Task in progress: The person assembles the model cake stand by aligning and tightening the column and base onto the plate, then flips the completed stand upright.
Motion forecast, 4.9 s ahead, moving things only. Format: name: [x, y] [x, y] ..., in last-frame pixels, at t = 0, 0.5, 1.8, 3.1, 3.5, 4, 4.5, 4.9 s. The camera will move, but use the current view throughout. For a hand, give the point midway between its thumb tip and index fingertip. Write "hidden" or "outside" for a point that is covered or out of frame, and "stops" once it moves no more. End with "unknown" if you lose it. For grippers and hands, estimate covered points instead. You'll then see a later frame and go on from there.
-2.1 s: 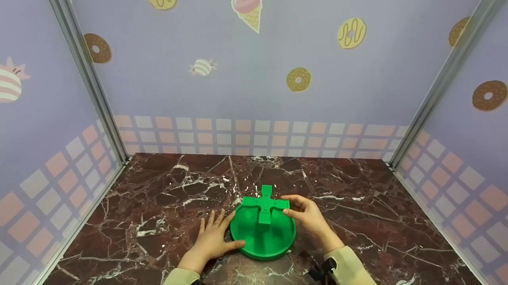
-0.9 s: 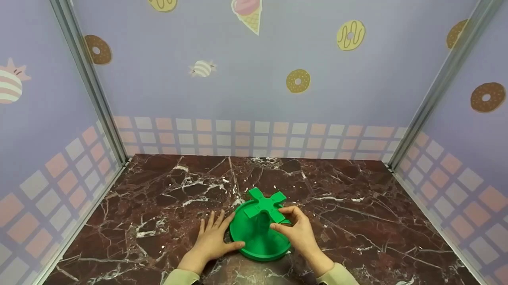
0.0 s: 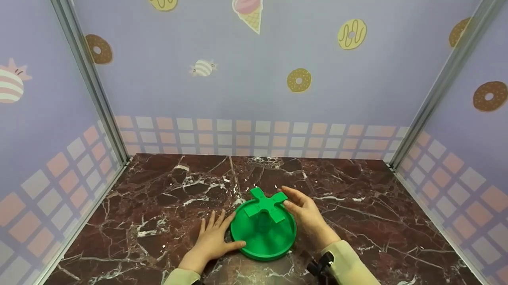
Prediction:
right hand: [280, 192] [278, 195] [277, 209] [284, 202] [282, 192] [279, 195] [280, 201] [279, 205]

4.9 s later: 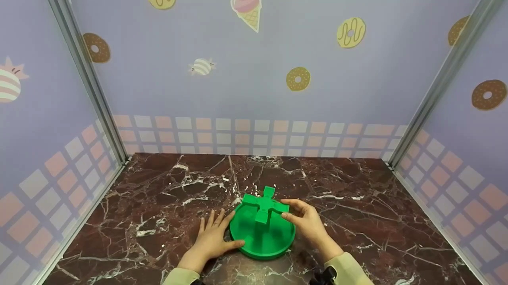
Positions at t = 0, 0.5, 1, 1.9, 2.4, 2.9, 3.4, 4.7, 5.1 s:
right hand: [278, 204] [275, 209] [269, 213] [280, 193] [278, 196] [279, 203] [276, 207] [267, 215] [281, 194]

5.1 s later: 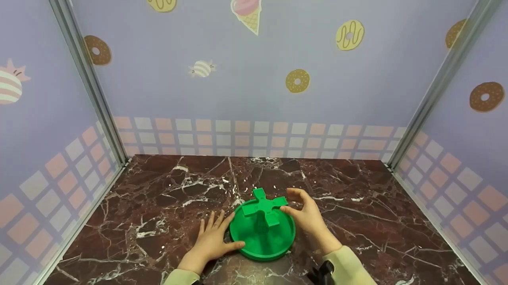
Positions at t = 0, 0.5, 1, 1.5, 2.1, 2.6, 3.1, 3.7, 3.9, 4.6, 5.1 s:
right hand: [281, 195] [275, 198] [277, 202] [276, 207] [273, 212] [269, 216] [279, 201] [276, 194] [276, 196] [278, 201] [278, 201]

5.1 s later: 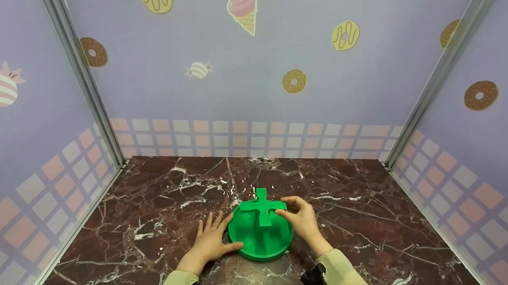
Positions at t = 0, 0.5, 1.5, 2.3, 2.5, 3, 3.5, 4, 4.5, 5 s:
green cross-shaped base with column: [263, 206] [263, 206] [263, 206] [263, 206] [263, 206] [263, 206] [262, 206] [265, 190] [265, 176] [263, 172]
round green plate: [260, 232] [260, 232] [260, 232] [260, 232] [260, 232] [260, 232] [261, 231] [263, 221] [264, 213] [263, 208]
right hand: [276, 202] [276, 202] [276, 202] [282, 222] [282, 226] [282, 229] [282, 228] [285, 218] [289, 205] [287, 202]

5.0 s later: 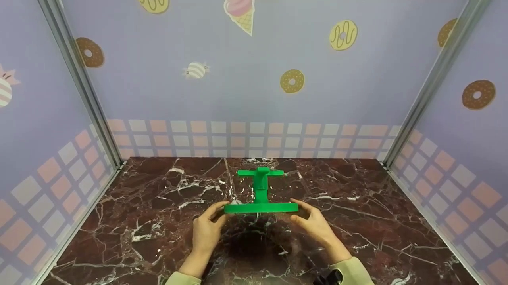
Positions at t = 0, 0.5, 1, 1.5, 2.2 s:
green cross-shaped base with column: [261, 173] [256, 174] hidden hidden [263, 245]

